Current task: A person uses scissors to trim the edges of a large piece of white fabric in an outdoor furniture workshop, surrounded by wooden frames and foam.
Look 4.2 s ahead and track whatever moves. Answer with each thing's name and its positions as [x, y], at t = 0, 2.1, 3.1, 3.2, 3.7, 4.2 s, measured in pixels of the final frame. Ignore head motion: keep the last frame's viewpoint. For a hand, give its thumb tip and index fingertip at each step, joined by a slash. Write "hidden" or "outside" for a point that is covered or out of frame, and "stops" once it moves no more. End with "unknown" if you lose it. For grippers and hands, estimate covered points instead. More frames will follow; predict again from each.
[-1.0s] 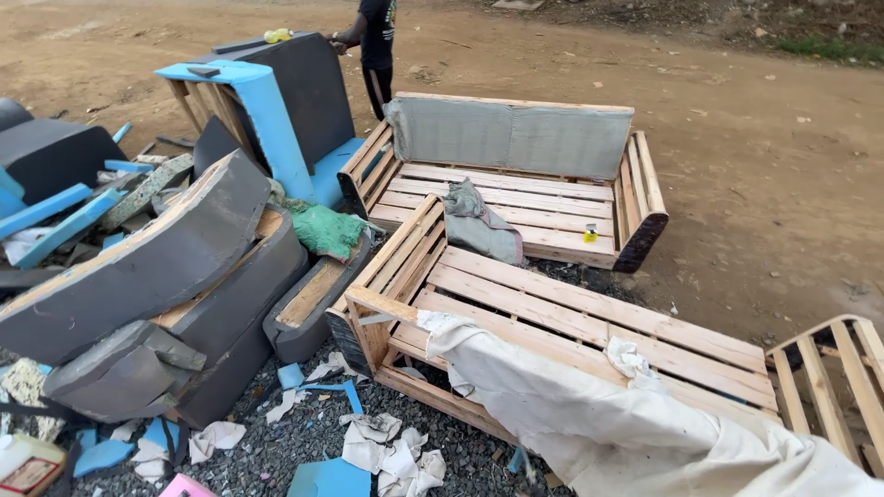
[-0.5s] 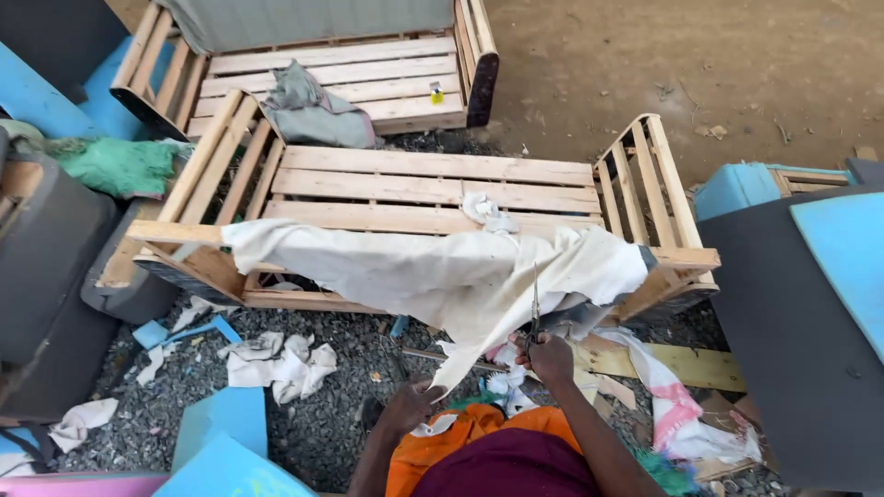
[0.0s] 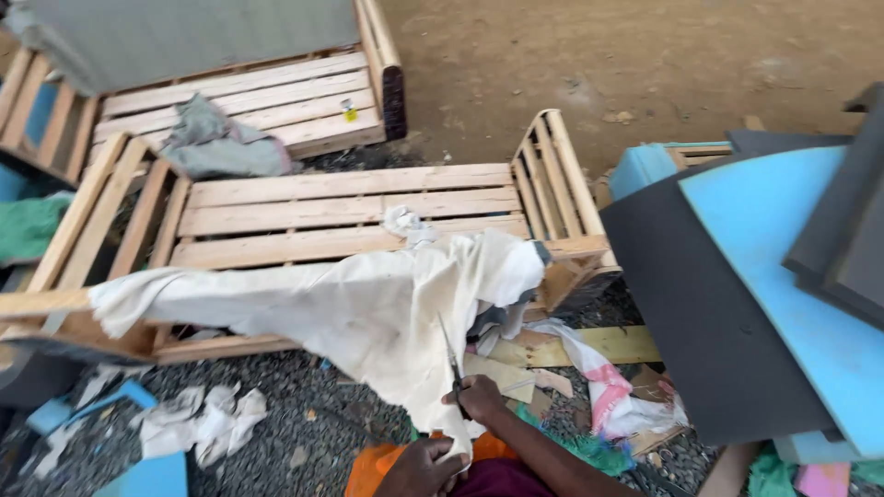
metal scissors with dark handles: [456, 370] [743, 355] [745, 386] [758, 382] [702, 394] [725, 396]
large white fabric: [380, 315] [515, 312] [496, 325] [506, 318] [510, 326] [514, 330]
left hand: [467, 450]/[443, 472] [633, 438]/[595, 419] [623, 442]/[596, 436] [610, 424]/[593, 424] [618, 407]/[624, 419] [637, 406]/[636, 412]
right hand: [440, 400]/[465, 398] [767, 390]/[779, 369] [776, 402]/[763, 405] [779, 403]/[787, 395] [719, 401]/[722, 407] [740, 403]/[749, 410]

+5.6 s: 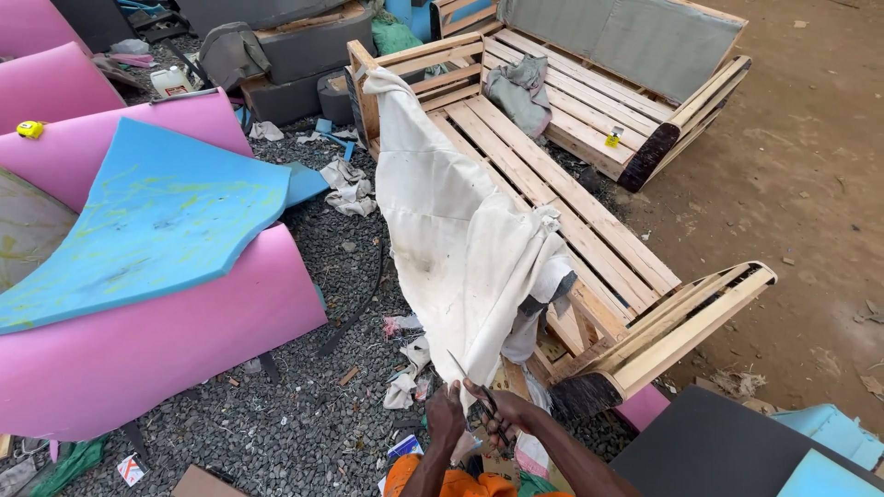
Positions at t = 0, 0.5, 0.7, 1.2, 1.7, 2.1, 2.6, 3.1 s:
metal scissors with dark handles: [479, 391] [480, 394] [476, 396] [477, 406] [465, 400] [445, 383] [407, 352] [377, 320]
large white fabric: [453, 235] [453, 235] [451, 238] [459, 244] [450, 238] [438, 231] [408, 211] [373, 203]
left hand: [455, 380]/[463, 396] [459, 393]/[461, 417] [460, 393]/[460, 416] [449, 416]/[449, 438] [433, 428]/[427, 457] [411, 440]/[408, 466] [361, 436]/[364, 450] [300, 422]/[285, 445]
right hand: [465, 379]/[483, 420] [463, 380]/[478, 416] [467, 388]/[480, 425] [478, 409]/[482, 430] [463, 395]/[453, 403] [431, 376]/[448, 407] [394, 337]/[406, 377] [362, 312]/[374, 338]

